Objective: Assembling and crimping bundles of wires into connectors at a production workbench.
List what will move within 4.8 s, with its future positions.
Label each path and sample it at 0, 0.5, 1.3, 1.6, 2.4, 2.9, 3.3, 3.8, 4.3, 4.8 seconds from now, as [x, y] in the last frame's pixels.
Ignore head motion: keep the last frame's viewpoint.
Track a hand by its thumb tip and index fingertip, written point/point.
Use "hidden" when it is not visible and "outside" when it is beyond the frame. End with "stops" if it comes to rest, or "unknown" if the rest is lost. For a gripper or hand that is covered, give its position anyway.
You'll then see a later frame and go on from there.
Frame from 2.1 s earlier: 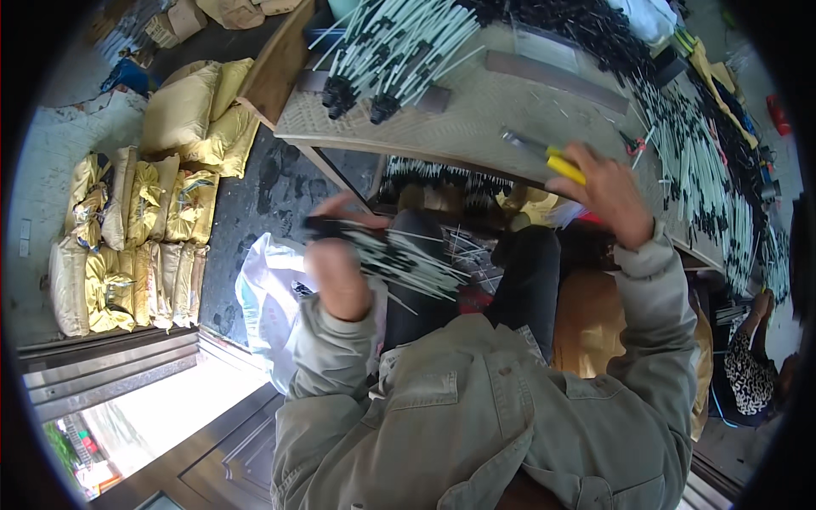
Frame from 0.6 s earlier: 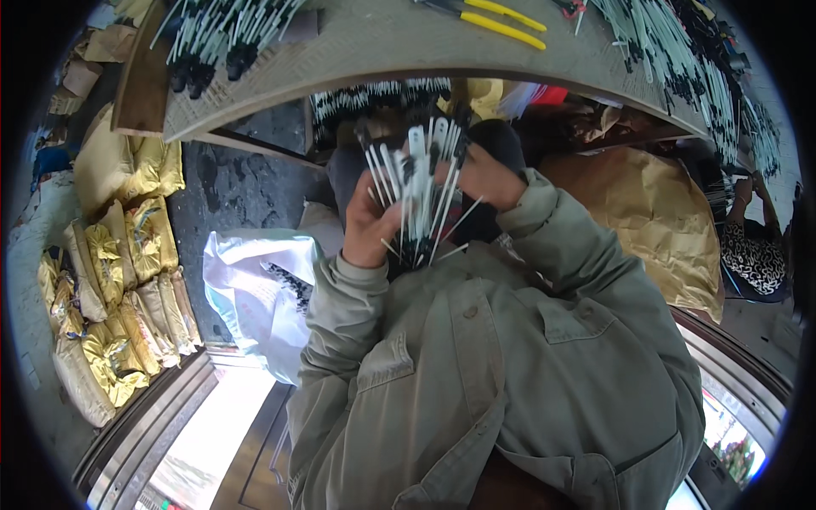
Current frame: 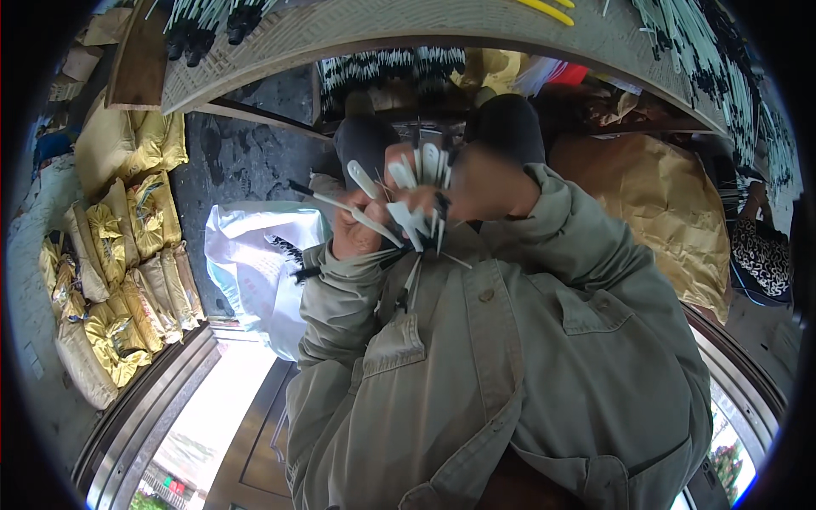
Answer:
bundle of white ribs with black tips: [408, 227] [416, 263] [411, 267] [421, 275] [430, 227] [408, 229] [403, 234] [401, 232] [379, 222] [373, 216]
left hand: [378, 203]/[390, 196] [402, 248]/[401, 256] [400, 256]/[409, 265] [414, 279]/[419, 276] [425, 230]/[425, 234] [416, 238]/[404, 223] [385, 216]/[394, 223] [394, 254]/[394, 229] [381, 228]/[358, 230] [372, 220]/[377, 203]
right hand: [409, 206]/[399, 194] [430, 262]/[428, 231] [451, 263]/[428, 248] [457, 274]/[435, 260] [436, 253]/[430, 220] [435, 225]/[437, 197] [426, 245]/[433, 215] [427, 238]/[423, 206] [471, 77]/[433, 35] outside

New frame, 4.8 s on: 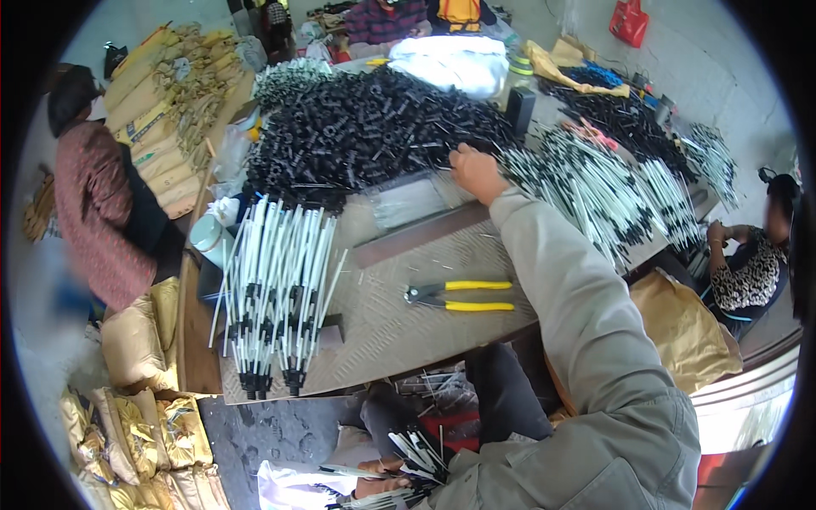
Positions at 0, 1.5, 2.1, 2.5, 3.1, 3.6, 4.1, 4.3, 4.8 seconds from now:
bundle of white ribs with black tips: [405, 477] [433, 487] [441, 500] [445, 496] [439, 500] stops
black plastic hub connector: hidden [466, 332] [449, 484] [447, 487] [440, 493] [439, 497] [437, 491] [438, 496] [445, 496]
left hand: [405, 480]/[406, 468] [436, 500]/[436, 481] [446, 502]/[445, 484] [449, 498]/[445, 485] [439, 502]/[428, 493] [445, 508]/[433, 501] [438, 504]/[423, 491] [439, 508]/[427, 493] [443, 508]/[418, 482]
right hand: [453, 173]/[457, 164] [472, 363]/[463, 355] [465, 477]/[429, 471] [459, 499]/[430, 467] [447, 492]/[440, 483] [446, 495]/[436, 488] [447, 501]/[435, 483] [450, 502]/[439, 485] [458, 502]/[445, 488]

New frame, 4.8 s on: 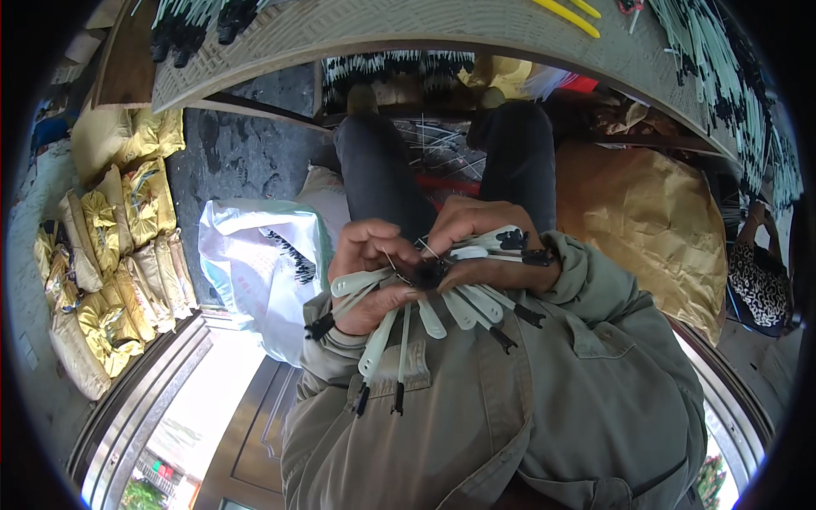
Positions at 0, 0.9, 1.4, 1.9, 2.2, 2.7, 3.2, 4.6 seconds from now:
bundle of white ribs with black tips: [421, 288] [423, 294] [429, 298] [407, 166] [390, 223] [410, 238] [399, 282] [420, 214]
yellow-handled pliers: [561, 9] [561, 9] [561, 9] [561, 9] [561, 9] [561, 9] [561, 9] outside
black plastic hub connector: [428, 272] [436, 284] [434, 287] [411, 265] [392, 223] [412, 233] [398, 282] [420, 228]
left hand: [417, 294]/[391, 234] [409, 285]/[406, 278] [408, 289]/[406, 279] [244, 223]/[246, 190] [394, 259]/[365, 211] [416, 259]/[400, 226] [410, 308]/[415, 259] [445, 228]/[433, 209]
right hand: [447, 291]/[435, 256] [450, 302]/[442, 270] [448, 303]/[432, 258] [419, 182]/[418, 147] [396, 255]/[402, 208] [419, 269]/[424, 214] [433, 274]/[427, 271] outside

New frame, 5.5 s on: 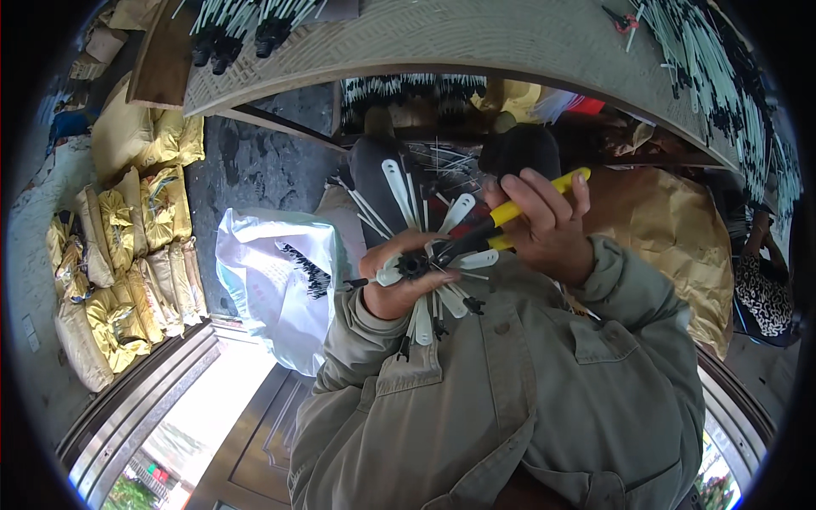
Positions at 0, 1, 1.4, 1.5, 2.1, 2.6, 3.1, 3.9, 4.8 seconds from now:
bundle of white ribs with black tips: [418, 261] [432, 283] [428, 278] [432, 283] [419, 272] [421, 261] [422, 260] [428, 224] [444, 274]
yellow-handled pliers: [500, 224] [505, 283] [510, 271] [510, 280] [494, 269] [483, 238] [466, 251] [503, 218] [538, 264]
black plastic hub connector: [413, 264] [428, 283] [426, 278] [430, 284] [415, 274] [414, 264] [416, 266] [427, 238] [441, 277]
left hand: [455, 277]/[438, 242] [461, 319]/[464, 259] [459, 312]/[459, 249] [459, 319]/[469, 257] [450, 313]/[455, 249] [463, 284]/[441, 236] [463, 275]/[433, 236] [455, 249]/[445, 222] [470, 307]/[467, 263]
right hand: [497, 202]/[494, 200] [533, 300]/[521, 295] [537, 291]/[514, 265] [543, 297]/[516, 283] [540, 289]/[509, 245] [519, 253]/[502, 225] [484, 262]/[484, 248] [517, 229]/[511, 211] [571, 283]/[549, 252]

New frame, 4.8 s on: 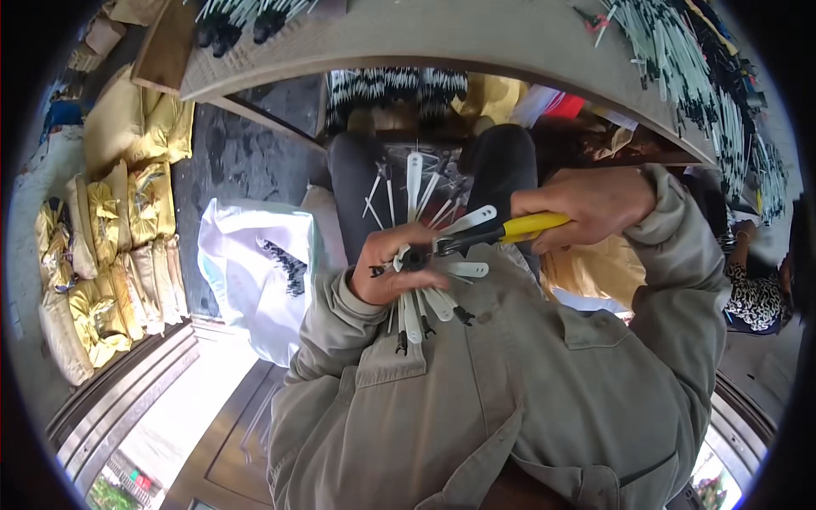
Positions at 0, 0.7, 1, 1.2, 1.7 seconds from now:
bundle of white ribs with black tips: [416, 255] [361, 185] [186, 154] [151, 14] outside
yellow-handled pliers: [502, 231] [505, 83] [548, 26] [547, 27] [541, 24]
black plastic hub connector: [413, 258] [366, 196] [295, 208] [171, 164] hidden
left hand: [441, 288]/[438, 244] [370, 211]/[366, 180] [173, 162]/[163, 144] unknown
right hand: [539, 257]/[517, 230] [526, 115]/[534, 88] [552, 48]/[570, 37] stops

